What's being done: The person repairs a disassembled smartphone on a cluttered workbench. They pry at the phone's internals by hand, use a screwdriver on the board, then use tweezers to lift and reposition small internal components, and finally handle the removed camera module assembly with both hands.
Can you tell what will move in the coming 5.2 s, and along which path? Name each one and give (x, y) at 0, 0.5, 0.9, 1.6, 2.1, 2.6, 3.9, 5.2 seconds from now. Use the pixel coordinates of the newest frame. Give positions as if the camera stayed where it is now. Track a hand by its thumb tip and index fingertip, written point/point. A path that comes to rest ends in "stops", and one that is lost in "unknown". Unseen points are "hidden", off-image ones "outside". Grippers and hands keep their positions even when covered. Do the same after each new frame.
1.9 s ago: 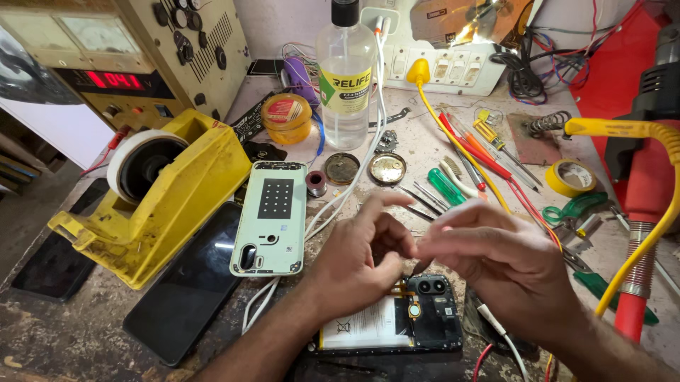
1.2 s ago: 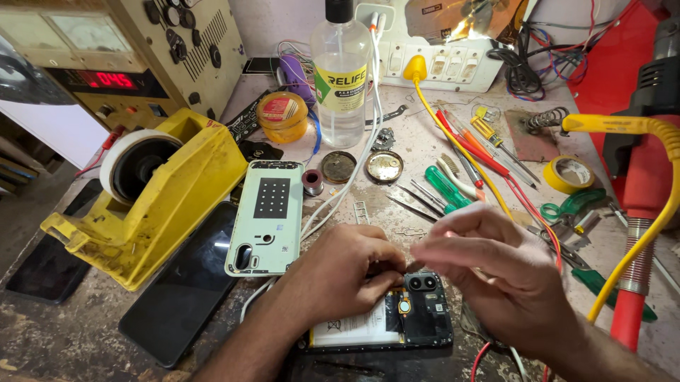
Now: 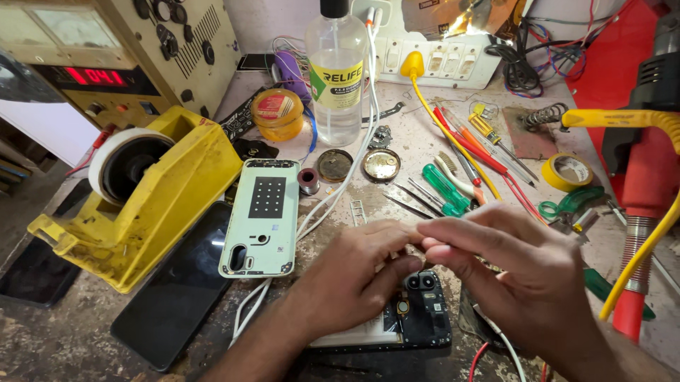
slim precision screwdriver: (433, 250) hidden hidden hidden (440, 245) (454, 238) hidden hidden
left hand: (415, 265)/(425, 240) (423, 254)/(444, 242) (435, 271)/(438, 240) (433, 269)/(433, 244) (387, 258)/(403, 184) (401, 269)/(426, 216) (458, 264)/(434, 257) (444, 270)/(437, 204)
right hand: (437, 253)/(432, 221) (438, 242)/(427, 214) (437, 244)/(424, 207) (442, 254)/(425, 228) (449, 251)/(429, 224) (461, 229)/(449, 195) (444, 253)/(430, 216) (447, 264)/(441, 229)

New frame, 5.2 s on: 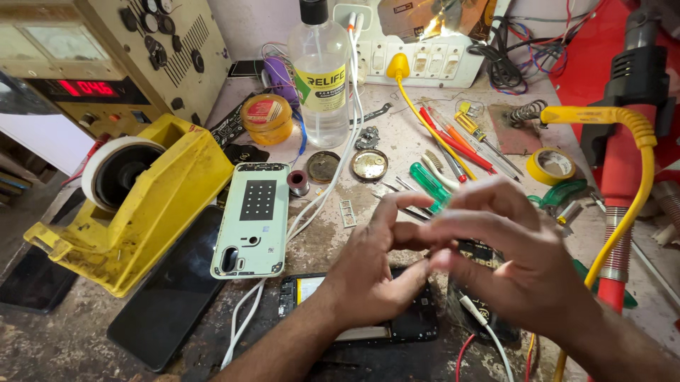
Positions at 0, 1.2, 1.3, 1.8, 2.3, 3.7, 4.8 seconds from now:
slim precision screwdriver: hidden (429, 253) (428, 249) (435, 236) (443, 248) hidden (436, 266)
left hand: (434, 266)/(425, 202) (392, 271)/(397, 261) (394, 269)/(392, 262) (391, 273)/(387, 261) (393, 314)/(382, 251) (428, 283)/(440, 234) (431, 285)/(424, 209)
right hand: (436, 260)/(428, 226) (435, 269)/(427, 237) (435, 249)/(428, 219) (446, 242)/(442, 192) (447, 247)/(437, 208) (435, 278)/(417, 247) (442, 268)/(419, 236)

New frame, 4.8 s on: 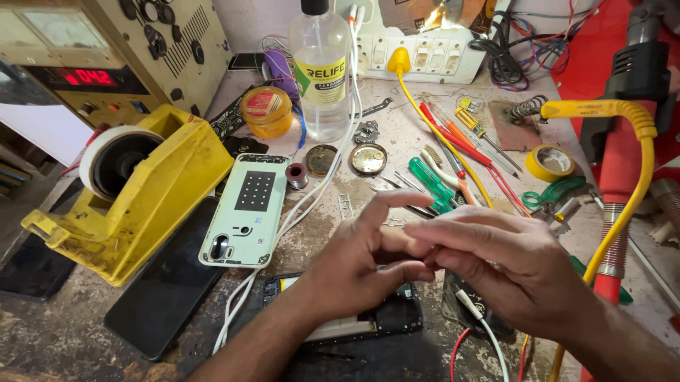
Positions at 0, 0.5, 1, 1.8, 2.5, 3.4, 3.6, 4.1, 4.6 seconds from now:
slim precision screwdriver: (433, 260) (432, 255) (424, 265) (418, 272) (412, 279) hidden hidden hidden (427, 264)
opened smartphone with exposed battery: (344, 307) (344, 307) (348, 308) (348, 308) (348, 309) (338, 317) (341, 316) (363, 290) (362, 288)
left hand: (428, 279)/(423, 204) (381, 245)/(388, 170) (374, 313)/(393, 265) (416, 292)/(437, 272) (398, 280)/(411, 275) (358, 348)/(390, 262) (363, 348)/(406, 261) (381, 325)/(415, 236) (378, 325)/(410, 227)
right hand: (439, 263)/(417, 230) (444, 269)/(420, 229) (426, 264)/(418, 229) (415, 272)/(413, 243) (422, 282)/(402, 251) (454, 298)/(453, 289) (416, 309)/(394, 292) (437, 277)/(418, 267) (454, 281)/(475, 260)

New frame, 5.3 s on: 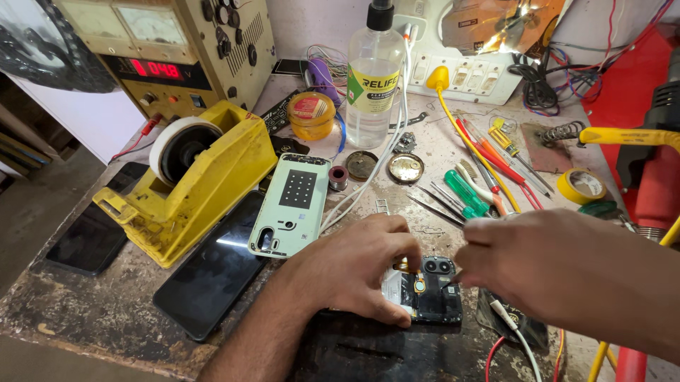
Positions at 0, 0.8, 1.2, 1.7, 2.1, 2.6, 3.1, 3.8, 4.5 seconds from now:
slim precision screwdriver: (459, 277) (465, 271) (460, 274) (434, 265) (435, 263) (427, 271) (427, 269) hidden hidden
left hand: (400, 326)/(409, 271) (398, 327)/(399, 283) (405, 329)/(401, 281) (401, 332)/(404, 277) stops
right hand: (484, 294)/(468, 285) (475, 292)/(459, 261) (478, 295)/(467, 270) (466, 278)/(443, 265) (457, 273)/(447, 259) (456, 277)/(485, 263) (443, 277)/(460, 262) (443, 276)/(452, 247) (483, 264)/(438, 265)

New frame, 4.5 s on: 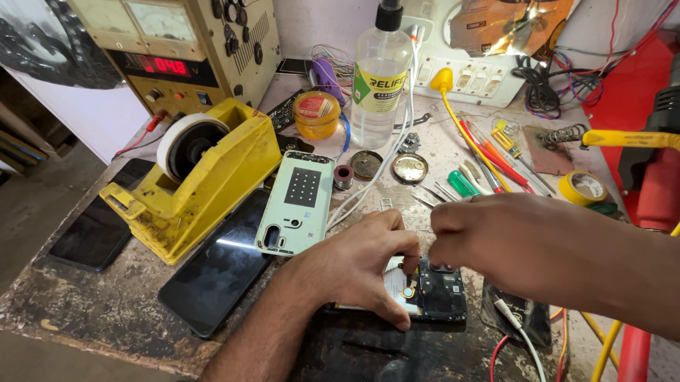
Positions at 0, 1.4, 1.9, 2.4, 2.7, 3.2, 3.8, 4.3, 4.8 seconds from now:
slim precision screwdriver: hidden (440, 287) (430, 290) (430, 289) (430, 288) hidden hidden (442, 279) (445, 305)
right hand: (485, 264)/(440, 265) (481, 307)/(454, 286) (459, 302)/(476, 290) (469, 301)/(456, 285) (467, 292)/(460, 281) (454, 299)/(478, 268) (452, 320)/(419, 269) (469, 296)/(460, 269) (485, 315)/(458, 306)

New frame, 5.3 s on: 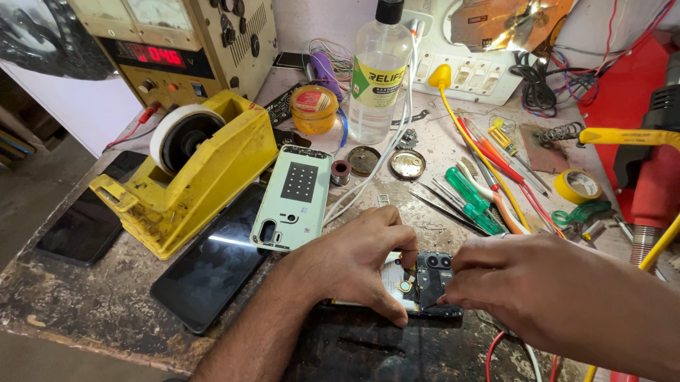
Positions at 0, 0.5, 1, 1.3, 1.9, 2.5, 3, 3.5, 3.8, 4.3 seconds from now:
slim precision screwdriver: (438, 303) hidden hidden hidden hidden hidden hidden (463, 305) (459, 309) hidden
right hand: (480, 308)/(452, 300) (462, 318)/(487, 297) (477, 316)/(467, 299) (443, 314)/(428, 299) (465, 299)/(440, 271) (471, 325)/(463, 302) (502, 328)/(470, 304) (521, 319)/(475, 301) (514, 342)/(477, 312) (505, 353)/(483, 317)

